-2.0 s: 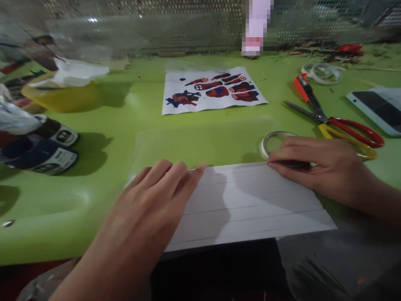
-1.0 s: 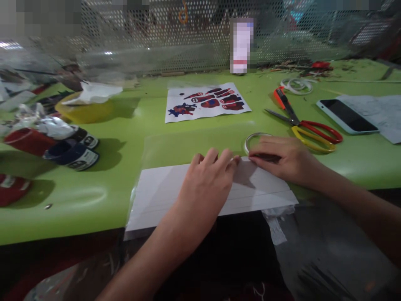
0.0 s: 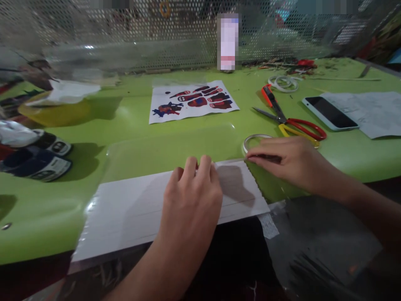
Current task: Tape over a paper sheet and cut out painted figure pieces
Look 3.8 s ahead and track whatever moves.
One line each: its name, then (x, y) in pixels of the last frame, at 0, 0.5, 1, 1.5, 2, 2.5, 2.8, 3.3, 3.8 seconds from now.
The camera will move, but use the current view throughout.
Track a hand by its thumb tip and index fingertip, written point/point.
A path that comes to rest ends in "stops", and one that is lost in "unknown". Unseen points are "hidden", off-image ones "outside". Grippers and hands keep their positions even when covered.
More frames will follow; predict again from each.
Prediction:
thin white tape roll: (258, 147) (259, 145) (258, 145) (258, 144) (261, 147) (258, 149) (260, 146) (264, 142) (295, 145)
left hand: (206, 177)/(211, 176) (215, 173)/(223, 169) (223, 175)/(231, 165) (238, 173)/(239, 172) (232, 171)/(238, 173) (232, 172)/(238, 172) (234, 171)/(239, 171) (235, 176)/(242, 172) (229, 173)/(247, 162)
right hand: (252, 157)/(245, 159) (247, 159)/(249, 164) (247, 160)/(254, 164) (249, 161)/(253, 163) (253, 158)/(249, 160) (249, 160)/(249, 161) (248, 159)/(248, 160) (255, 161)/(251, 165) (285, 159)/(277, 156)

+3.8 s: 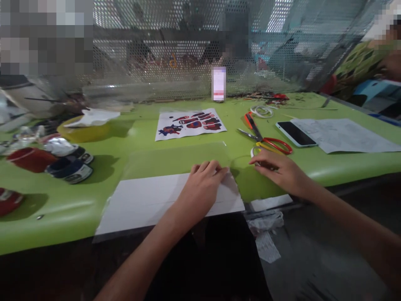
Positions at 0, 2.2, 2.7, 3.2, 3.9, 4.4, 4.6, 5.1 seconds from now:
thin white tape roll: (261, 156) (262, 152) (262, 148) (240, 139) (187, 152) (175, 158) (173, 160) (173, 161)
white lined paper sheet: (171, 201) (189, 193) (189, 193) (189, 193) (207, 178) (204, 180) (203, 180) (207, 179)
clear plastic sheet: (173, 171) (173, 171) (173, 171) (173, 171) (200, 156) (203, 159) stops
left hand: (214, 178)/(229, 170) (156, 255)/(160, 245) unknown
right hand: (255, 167)/(250, 165) (258, 161)/(256, 146) (259, 161)/(258, 158) (232, 156)/(230, 159) (184, 162)/(178, 166) (166, 165)/(166, 167) (163, 168)/(164, 171) (162, 172)/(155, 168)

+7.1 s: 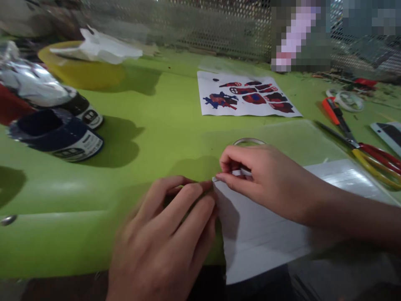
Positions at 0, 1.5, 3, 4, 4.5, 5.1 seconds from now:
thin white tape roll: (250, 154) (246, 157) (246, 158) (246, 158) (246, 155) (262, 156)
white lined paper sheet: (294, 219) (292, 221) (291, 222) (296, 222) (298, 215) (303, 213)
left hand: (206, 210)/(217, 198) (211, 209)/(217, 199) (209, 206)/(214, 197) (210, 207)/(214, 195) (216, 197)/(214, 192) (217, 194)/(212, 197)
right hand: (220, 173)/(230, 177) (222, 174)/(225, 181) (223, 175)/(225, 182) (223, 176)/(225, 181) (224, 177)/(223, 181) (235, 173)/(240, 177)

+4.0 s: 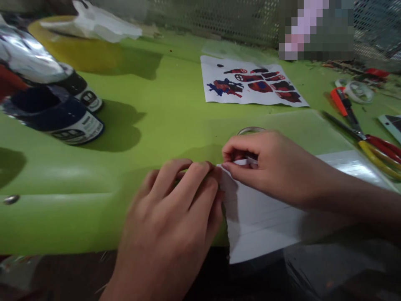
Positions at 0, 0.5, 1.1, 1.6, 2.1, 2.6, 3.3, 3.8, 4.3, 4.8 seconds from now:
thin white tape roll: (253, 145) (253, 142) (269, 144) (276, 143) (275, 141) (279, 142) (297, 146) (293, 143) (293, 145) (301, 144)
white lined paper sheet: (300, 209) (310, 209) (321, 212) (317, 208) (310, 204) (312, 206) (315, 205) (307, 203) (307, 203) (312, 203)
left hand: (215, 192)/(218, 182) (220, 183)/(219, 179) (222, 180)/(217, 184) (220, 180)/(218, 182) (227, 173)/(225, 172) (234, 175)/(233, 182) (238, 173)/(232, 181) (235, 172)/(233, 179) (227, 177)/(243, 169) (253, 167)/(254, 176)
right hand: (228, 163)/(230, 169) (229, 164)/(227, 169) (240, 160)/(245, 165) (246, 160)/(253, 172) (244, 166)/(256, 174) (245, 167)/(252, 173) (274, 158)/(269, 165) (262, 157)/(271, 165) (262, 158)/(272, 161) (281, 155)/(280, 162)

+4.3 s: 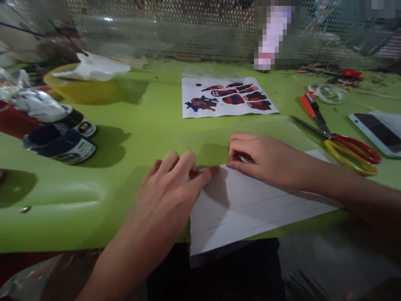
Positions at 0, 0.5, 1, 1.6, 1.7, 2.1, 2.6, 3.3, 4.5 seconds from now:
thin white tape roll: (251, 149) (258, 148) (261, 151) (273, 146) (277, 144) (291, 146) (273, 152) stops
white lined paper sheet: (262, 199) (267, 199) (265, 200) (260, 200) (259, 199) (249, 201) (221, 205) (217, 202) (214, 203)
clear plastic sheet: (253, 155) (255, 154) (253, 156) (247, 155) (246, 155) (239, 155) (215, 159) (212, 158) (209, 160)
left hand: (196, 181)/(211, 173) (217, 170)/(219, 178) (225, 171)/(226, 178) (224, 174)/(230, 171) (223, 174)/(231, 169) (215, 175)/(224, 169) (191, 181)/(183, 180) (197, 178)/(208, 169) (191, 183)/(214, 170)
right hand: (227, 162)/(237, 164) (243, 158)/(244, 165) (251, 158)/(246, 163) (270, 157)/(263, 158) (275, 157)/(267, 159) (287, 158)/(279, 161) (267, 165)/(263, 169) (262, 163)/(269, 169) (262, 167)/(269, 172)

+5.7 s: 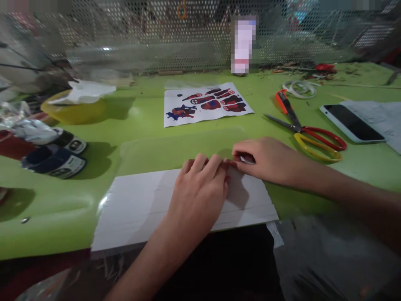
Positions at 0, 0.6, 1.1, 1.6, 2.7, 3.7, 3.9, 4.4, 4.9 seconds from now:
thin white tape roll: (249, 154) (269, 152) (267, 148) (265, 150) (269, 152) (270, 149) (266, 150) (270, 147) (285, 146)
left hand: (222, 175)/(225, 168) (224, 174)/(228, 164) (224, 175)/(228, 164) (224, 176)/(227, 166) (238, 173)/(245, 173) (236, 171)/(240, 173) (232, 172)/(243, 174) (234, 173)/(240, 170) (234, 170)/(253, 164)
right hand: (235, 162)/(241, 163) (250, 161)/(256, 163) (255, 160)/(261, 165) (253, 162)/(259, 165) (259, 162)/(258, 163) (260, 165)/(255, 164) (257, 165)/(255, 163) (263, 165)/(256, 165) (279, 156)/(268, 148)

